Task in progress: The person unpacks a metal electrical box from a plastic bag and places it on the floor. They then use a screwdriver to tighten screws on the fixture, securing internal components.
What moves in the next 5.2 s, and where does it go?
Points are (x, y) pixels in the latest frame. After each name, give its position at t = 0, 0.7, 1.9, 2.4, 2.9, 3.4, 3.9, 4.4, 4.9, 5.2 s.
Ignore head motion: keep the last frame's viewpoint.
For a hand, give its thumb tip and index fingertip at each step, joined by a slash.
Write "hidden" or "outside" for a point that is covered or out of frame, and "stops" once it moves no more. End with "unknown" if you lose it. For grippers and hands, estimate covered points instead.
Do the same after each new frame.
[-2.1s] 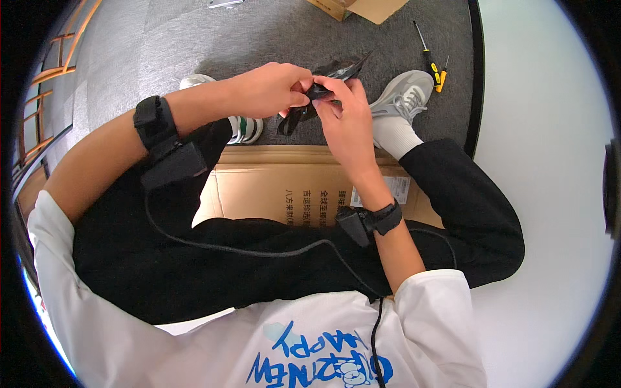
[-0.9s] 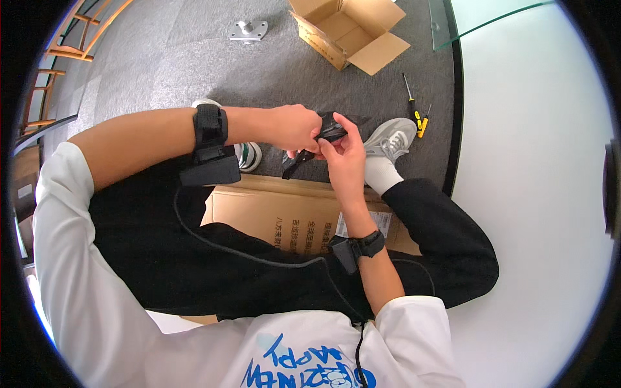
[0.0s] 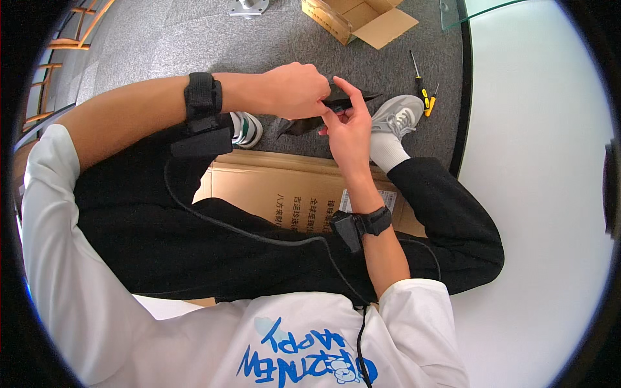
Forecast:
black plastic bag: (325, 109) (309, 98) (318, 105) (315, 107) (319, 116) (301, 88) (285, 72) (258, 44) (287, 57) (299, 86)
gray and green electrical box: hidden hidden hidden hidden hidden (321, 104) (351, 82) (350, 71) (327, 88) (327, 87)
left hand: (316, 106)/(303, 101) (283, 68)/(271, 69) (307, 92)/(291, 99) (283, 105)/(272, 108) (275, 109)/(271, 105) (276, 104)/(303, 69) (260, 70)/(270, 57) (218, 59)/(223, 46) (235, 66)/(247, 53) (242, 76)/(251, 67)
right hand: (320, 108)/(334, 81) (327, 137)/(323, 109) (323, 123)/(324, 117) (326, 128)/(328, 129) (333, 131)/(336, 123) (309, 130)/(334, 82) (345, 116)/(373, 70) (349, 94)/(364, 60) (343, 110)/(342, 87) (338, 121)/(346, 114)

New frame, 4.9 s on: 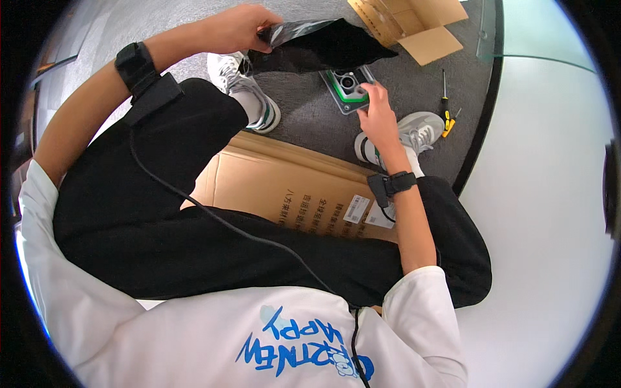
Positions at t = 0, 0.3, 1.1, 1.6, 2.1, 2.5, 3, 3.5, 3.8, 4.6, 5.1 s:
black plastic bag: (320, 46) (329, 80) (317, 95) (336, 145) (316, 110) (313, 66) (313, 68) (302, 28) (319, 20) (346, 74) (366, 171)
gray and green electrical box: (347, 85) (352, 86) (374, 89) stops
small clear bag of screws: hidden hidden hidden hidden hidden (379, 76) (418, 76) (416, 81) (409, 88) stops
left hand: (260, 43)/(278, 31) (269, 55)/(282, 48) (283, 79)/(298, 69) (306, 114)/(317, 102) (287, 97)/(296, 84) (266, 51)/(272, 45) (266, 44)/(279, 37) (266, 4)/outside outside (305, 43)/(315, 34) (336, 140)/(347, 143)
right hand: (359, 110)/(363, 88) (352, 121)/(360, 115) (347, 131)/(333, 115) (312, 154)/(307, 145) (333, 119)/(332, 117) (401, 80)/(391, 76) (436, 77)/(424, 75) (432, 82)/(427, 80) (421, 86)/(423, 84) (375, 103)/(360, 79) (313, 156)/(301, 139)

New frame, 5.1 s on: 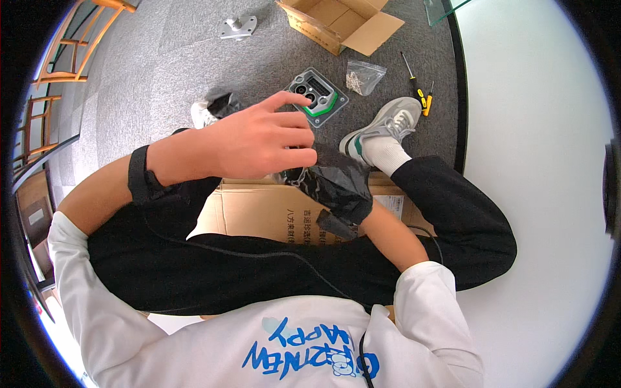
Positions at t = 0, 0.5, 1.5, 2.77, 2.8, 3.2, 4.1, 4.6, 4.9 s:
black plastic bag: (328, 177) (335, 179) (272, 117) (237, 52) (239, 49) (226, 42) (195, 54) stops
open cardboard box: (336, 19) (336, 19) (336, 19) (336, 19) (336, 19) (336, 19) (301, 15) (305, 19) (305, 19)
left hand: (291, 157)/(301, 156) (294, 165)/(303, 162) (244, 101)/(251, 92) (201, 53)/(199, 47) (200, 51)/(199, 45) (186, 50)/(191, 46) (164, 63)/(169, 64) (162, 76)/(157, 69) (199, 74)/(202, 62)
right hand: (294, 174)/(280, 162) (289, 178)/(277, 163) (308, 129)/(294, 119) (379, 81)/(391, 73) (380, 78)/(395, 70) (369, 45)/(374, 48) outside (343, 89)/(362, 79) (331, 102)/(354, 100)

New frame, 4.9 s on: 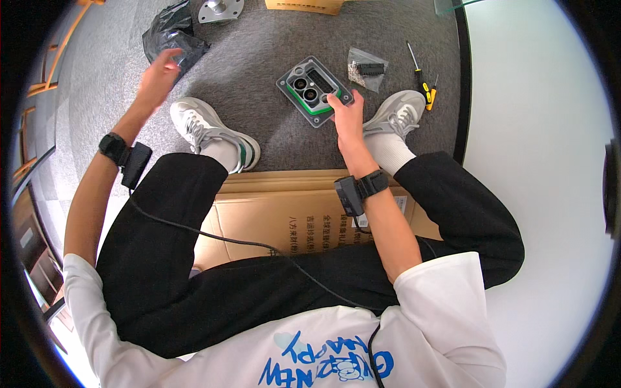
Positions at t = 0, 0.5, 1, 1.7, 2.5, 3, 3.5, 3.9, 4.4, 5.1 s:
gray and green electrical box: (313, 90) (313, 90) (304, 91) (286, 82) (300, 89) (302, 88) (304, 86) (307, 85) stops
black and yellow screwdriver: (419, 77) (419, 77) (419, 77) (419, 77) (419, 77) (412, 74) (410, 54) (348, 66) (313, 63) (305, 72)
left hand: (175, 68)/(178, 53) (275, 89)/(263, 72) (288, 95)/(268, 90) (268, 86)/(261, 89) (266, 90)/(263, 74) (273, 78)/(272, 71) (286, 94)/(276, 66) (285, 92)/(283, 67) (288, 86)/(287, 68) (290, 80)/(288, 64)
right hand: (329, 94)/(353, 89) (333, 91)/(337, 71) (324, 82)/(327, 60) (310, 96)/(296, 72) (376, 63)/(374, 54) (409, 86)/(422, 83) (409, 56)/(421, 48) (323, 63)/(347, 58) (298, 63)/(319, 49) (292, 61)/(334, 59)

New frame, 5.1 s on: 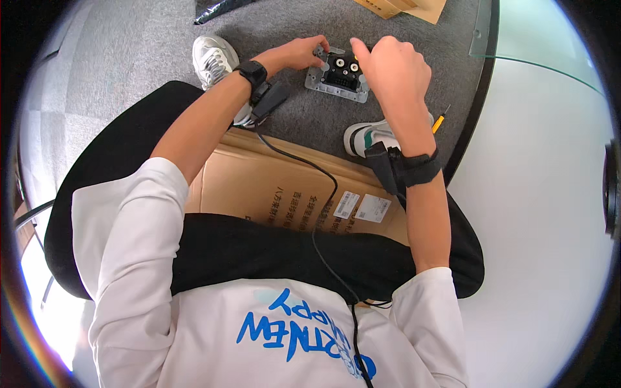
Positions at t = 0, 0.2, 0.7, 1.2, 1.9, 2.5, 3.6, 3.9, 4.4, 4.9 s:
black and yellow screwdriver: (359, 56) (363, 53) (364, 49) (354, 44) (347, 50) (364, 44) stops
left hand: (323, 63)/(326, 49) (324, 61)/(328, 47) (323, 62)/(328, 43) (322, 62)/(325, 43) (320, 60)/(325, 40) (320, 60)/(325, 42) (350, 59)/(358, 38) (360, 54)/(372, 40) (356, 56)/(371, 40) (352, 56)/(368, 43)
right hand: (351, 43)/(383, 57) (357, 35)/(388, 52) (359, 34)/(388, 44) (330, 39)/(358, 37) (331, 49)/(351, 31) (353, 45)/(368, 32) (356, 42)/(373, 33) (366, 42)/(376, 17) (372, 46)/(371, 26) (360, 48)/(371, 24)

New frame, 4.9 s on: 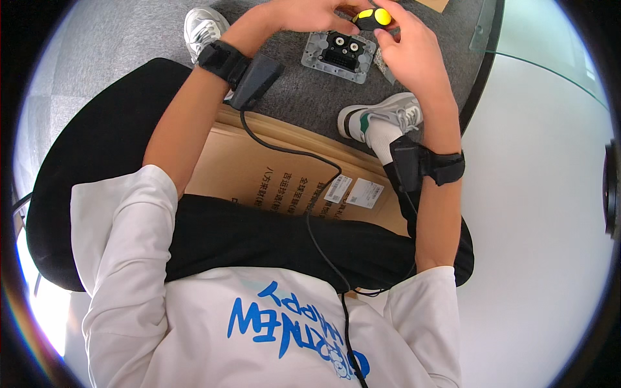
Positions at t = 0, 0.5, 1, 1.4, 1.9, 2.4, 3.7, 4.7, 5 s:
black and yellow screwdriver: (372, 18) (371, 19) (370, 22) (373, 28) (367, 22) (371, 18) (345, 17) (344, 11) (353, 8)
left hand: (358, 35)/(375, 24) (361, 39)/(375, 16) (359, 38)/(374, 17) (360, 36)/(380, 20) (353, 33)/(368, 18) (357, 31)/(371, 19) (334, 30)/(361, 13) (350, 32)/(358, 9) (350, 32)/(356, 13)
right hand: (369, 27)/(382, 5) (371, 26)/(379, 8) (367, 30)/(383, 22) (360, 26)/(370, 4) (357, 25)/outside (380, 28)/outside (302, 178)/(267, 129) outside (344, 14)/(364, 4)

